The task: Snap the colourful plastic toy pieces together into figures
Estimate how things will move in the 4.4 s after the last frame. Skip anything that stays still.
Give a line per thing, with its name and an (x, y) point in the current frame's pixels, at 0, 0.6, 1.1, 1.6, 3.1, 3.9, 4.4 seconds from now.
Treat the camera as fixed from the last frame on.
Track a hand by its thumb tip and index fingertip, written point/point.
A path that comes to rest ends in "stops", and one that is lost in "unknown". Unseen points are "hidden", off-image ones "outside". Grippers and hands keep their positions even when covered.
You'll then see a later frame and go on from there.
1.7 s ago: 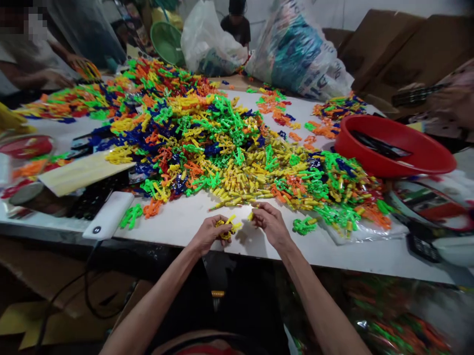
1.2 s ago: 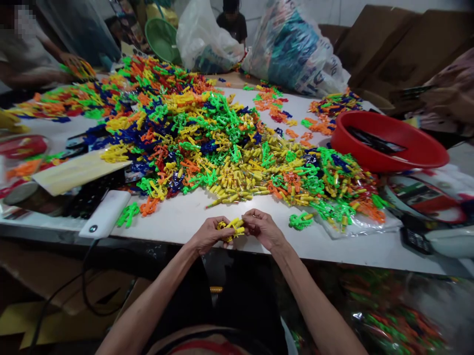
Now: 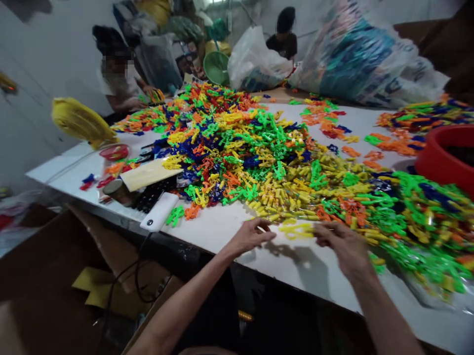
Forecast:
yellow plastic toy figure: hidden (211, 187) (258, 226) (275, 244) hidden hidden hidden
orange plastic toy figure: hidden hidden hidden hidden (233, 213) (270, 240) (273, 242)
yellow plastic peg: hidden hidden hidden hidden hidden (283, 224) (282, 238)
left hand: (270, 232)/(266, 225) (211, 193)/(207, 190) (263, 227)/(258, 227) (277, 244)/(272, 246) (236, 211)/(233, 210) (275, 240)/(271, 239) (277, 248)/(276, 248)
right hand: (321, 225)/(323, 227) (284, 213)/(277, 211) (288, 213)/(286, 213) (286, 238)/(288, 248) (279, 213)/(278, 210) (287, 221)/(287, 226) (286, 234)/(284, 237)

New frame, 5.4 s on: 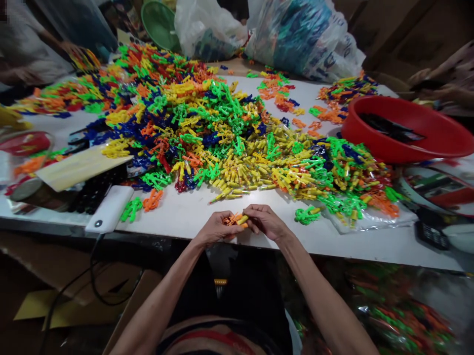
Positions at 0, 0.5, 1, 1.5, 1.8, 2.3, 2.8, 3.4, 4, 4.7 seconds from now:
orange plastic toy figure: (234, 221) (241, 216) (279, 203) stops
orange plastic toy figure: (153, 200) (153, 200) (159, 199) (193, 206) (215, 220) (223, 223) (224, 226) (286, 185) hidden hidden
green plastic toy figure: (131, 209) (131, 209) (131, 209) (131, 209) (131, 209) (131, 209) (131, 209) (135, 204) (182, 199) (226, 211)
yellow plastic peg: hidden hidden hidden (232, 198) (225, 213) (232, 219) (233, 225) hidden hidden hidden
yellow plastic peg: hidden hidden hidden hidden hidden hidden hidden hidden (246, 204) (236, 214)
left hand: (246, 228)/(235, 226) (241, 222)/(234, 218) (163, 202)/(156, 197) (201, 210)/(198, 206) (223, 221)/(219, 221) (229, 226)/(223, 225) (233, 226)/(225, 227) (147, 206)/(142, 205) (186, 200)/(184, 200) (228, 206)/(221, 204)
right hand: (244, 211)/(246, 218) (255, 206)/(257, 213) (249, 196)/(245, 193) (233, 201)/(234, 203) (229, 208)/(230, 214) (233, 213)/(235, 219) (236, 218)/(235, 214) (290, 185)/(286, 180) (247, 199)/(250, 198) (241, 212)/(239, 211)

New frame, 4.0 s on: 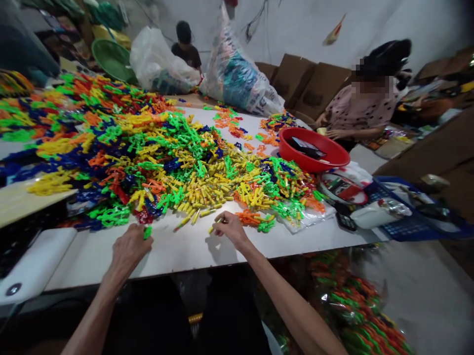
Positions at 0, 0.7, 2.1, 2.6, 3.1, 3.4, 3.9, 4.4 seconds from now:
green plastic toy figure: (147, 233) (193, 238) hidden hidden hidden hidden hidden hidden
green plastic toy figure: hidden hidden hidden hidden (196, 235) (198, 240) (220, 221) hidden
blue toy figure with yellow tip: hidden hidden hidden hidden (156, 216) (156, 216) (156, 216) (157, 226)
yellow plastic peg: (215, 227) (205, 239) hidden hidden hidden hidden hidden hidden
left hand: (151, 234)/(149, 234) (196, 232)/(190, 231) unknown
right hand: (216, 222)/(218, 219) (210, 236)/(209, 235) unknown

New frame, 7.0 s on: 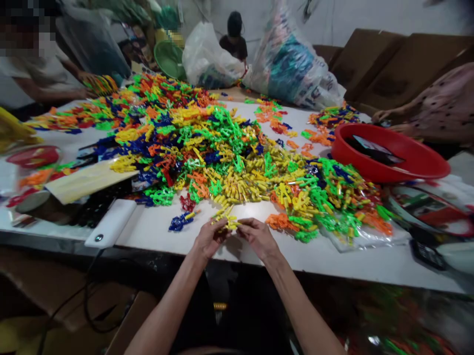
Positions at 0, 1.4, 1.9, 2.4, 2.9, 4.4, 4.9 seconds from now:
green plastic toy figure: hidden (193, 191) (216, 208) (225, 218) (232, 221) hidden hidden
orange plastic toy figure: hidden hidden hidden hidden (211, 193) (208, 190) (212, 220)
left hand: (231, 224)/(226, 223) (194, 196)/(191, 183) (215, 215)/(217, 205) (233, 223)/(230, 217) (235, 216)/(231, 217) (215, 193)/(210, 193) (219, 211)/(216, 216)
right hand: (240, 230)/(241, 227) (236, 218)/(226, 215) (230, 212)/(230, 208) (233, 220)/(229, 211) (245, 223)/(243, 222) (263, 204)/(264, 199) (232, 209)/(232, 207)

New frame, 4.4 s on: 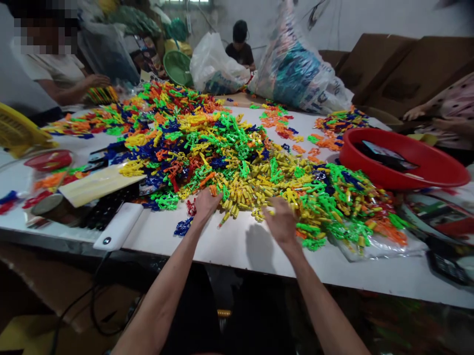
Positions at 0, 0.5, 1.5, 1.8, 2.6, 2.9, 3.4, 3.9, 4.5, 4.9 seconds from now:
orange plastic toy figure: (213, 191) (217, 222) (239, 238) (238, 242) (250, 235) (287, 201) hidden hidden hidden hidden
green plastic toy figure: hidden hidden hidden hidden hidden (224, 194) (213, 202) (211, 232) (210, 237) (212, 231)
left hand: (219, 195)/(215, 194) (223, 213)/(221, 217) (243, 238)/(238, 241) (243, 243)/(238, 247) (248, 239)/(246, 236) (224, 195)/(220, 194) (214, 201)/(210, 201) (213, 224)/(211, 225) (213, 232)/(210, 230) (216, 227)/(213, 223)
right hand: (268, 207)/(269, 201) (236, 211)/(237, 209) (250, 229)/(252, 227) (248, 233)/(250, 236) (268, 225)/(268, 227) (283, 202)/(286, 197) (225, 200)/(233, 194) (226, 203)/(227, 198) (228, 209)/(228, 203) (231, 204)/(232, 206)

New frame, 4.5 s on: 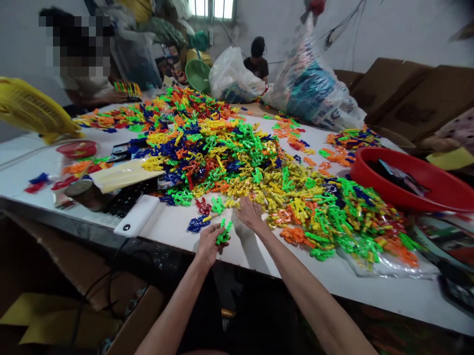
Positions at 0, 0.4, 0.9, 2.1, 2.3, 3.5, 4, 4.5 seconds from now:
green plastic toy figure: (224, 233) (226, 227) (242, 230) hidden hidden hidden hidden hidden
green plastic toy figure: (218, 206) (218, 206) (218, 206) (218, 206) (219, 204) (250, 238) (253, 238) (293, 214)
bunch of yellow plastic pegs: hidden (254, 216) (271, 232) hidden hidden (279, 239) (282, 241) (326, 232)
left hand: (226, 228)/(224, 226) (231, 223)/(227, 220) (246, 228)/(240, 224) (238, 214)/(236, 210) (221, 203)/(214, 205) (258, 237)/(255, 242) (261, 237)/(258, 244) (250, 220)/(247, 217)
right hand: (240, 208)/(240, 203) (245, 204)/(246, 206) (260, 230)/(258, 224) unknown

